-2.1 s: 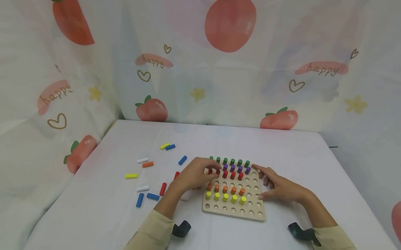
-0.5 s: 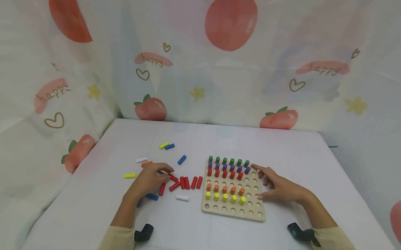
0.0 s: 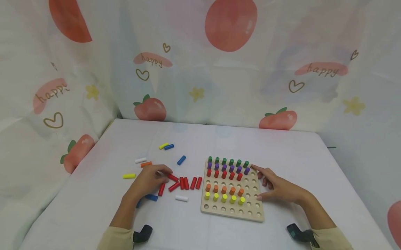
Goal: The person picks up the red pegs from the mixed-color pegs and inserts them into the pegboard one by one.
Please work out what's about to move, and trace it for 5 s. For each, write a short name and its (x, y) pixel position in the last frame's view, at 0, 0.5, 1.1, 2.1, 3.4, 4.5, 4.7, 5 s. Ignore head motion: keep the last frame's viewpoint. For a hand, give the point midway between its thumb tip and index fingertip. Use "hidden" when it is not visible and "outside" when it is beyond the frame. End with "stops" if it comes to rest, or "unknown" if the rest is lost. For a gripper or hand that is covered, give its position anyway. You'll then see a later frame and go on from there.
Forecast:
red peg: (172, 178) (174, 178) (172, 175) (169, 174) (193, 163) (221, 163) (226, 164) (232, 165)
left hand: (178, 176) (178, 177) (178, 172) (179, 175) (202, 166) (230, 164) (234, 165) (240, 166)

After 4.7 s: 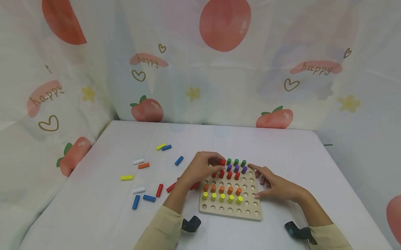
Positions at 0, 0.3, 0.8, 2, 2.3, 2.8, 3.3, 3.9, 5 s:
red peg: (223, 163) (229, 164) (236, 167) (246, 174) stops
left hand: (232, 164) (238, 166) (245, 169) (255, 175) (255, 175) (254, 175) (255, 176) (255, 174) (236, 170)

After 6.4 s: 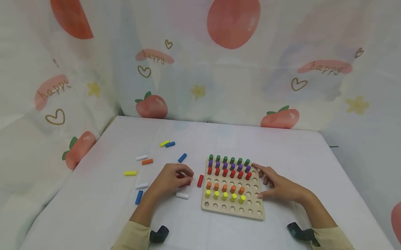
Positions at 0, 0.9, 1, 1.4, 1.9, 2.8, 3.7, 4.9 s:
red peg: hidden hidden hidden (161, 178) (159, 177) (156, 178) (156, 176) (154, 172)
left hand: (200, 177) (182, 173) (179, 173) (172, 176) (171, 174) (164, 174) stops

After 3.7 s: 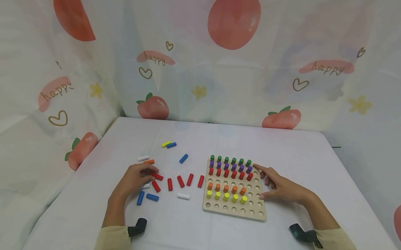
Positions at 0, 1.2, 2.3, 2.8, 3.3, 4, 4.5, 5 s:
red peg: (157, 176) (155, 173) (175, 168) (185, 168) (194, 171) (203, 172) (209, 175) (211, 177)
left hand: (164, 175) (165, 173) (185, 169) (194, 168) (204, 171) (212, 173) (218, 175) (220, 177)

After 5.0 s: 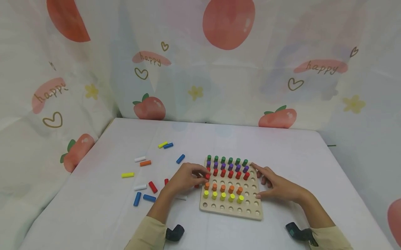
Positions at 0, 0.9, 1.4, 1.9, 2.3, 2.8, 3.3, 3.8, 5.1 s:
red peg: hidden hidden (184, 175) (179, 176) (175, 176) (173, 178) (173, 179) (172, 178) (168, 174)
red peg: (197, 186) (195, 184) (190, 176) (183, 179) stops
red peg: hidden hidden hidden (173, 187) (171, 187) (170, 186) (170, 187) (165, 183) (162, 184)
left hand: (216, 177) (209, 177) (203, 178) (194, 176) (188, 175) (181, 175) (181, 178) (176, 175) (178, 171)

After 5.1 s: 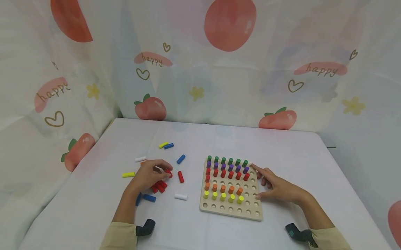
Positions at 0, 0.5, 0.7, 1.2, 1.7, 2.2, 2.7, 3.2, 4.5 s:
red peg: (169, 174) (170, 172) (171, 172) (177, 168) (186, 167) (193, 166) (199, 167) (206, 169) (213, 174)
left hand: (178, 171) (179, 172) (180, 173) (186, 169) (195, 169) (203, 168) (208, 168) (214, 169) (222, 175)

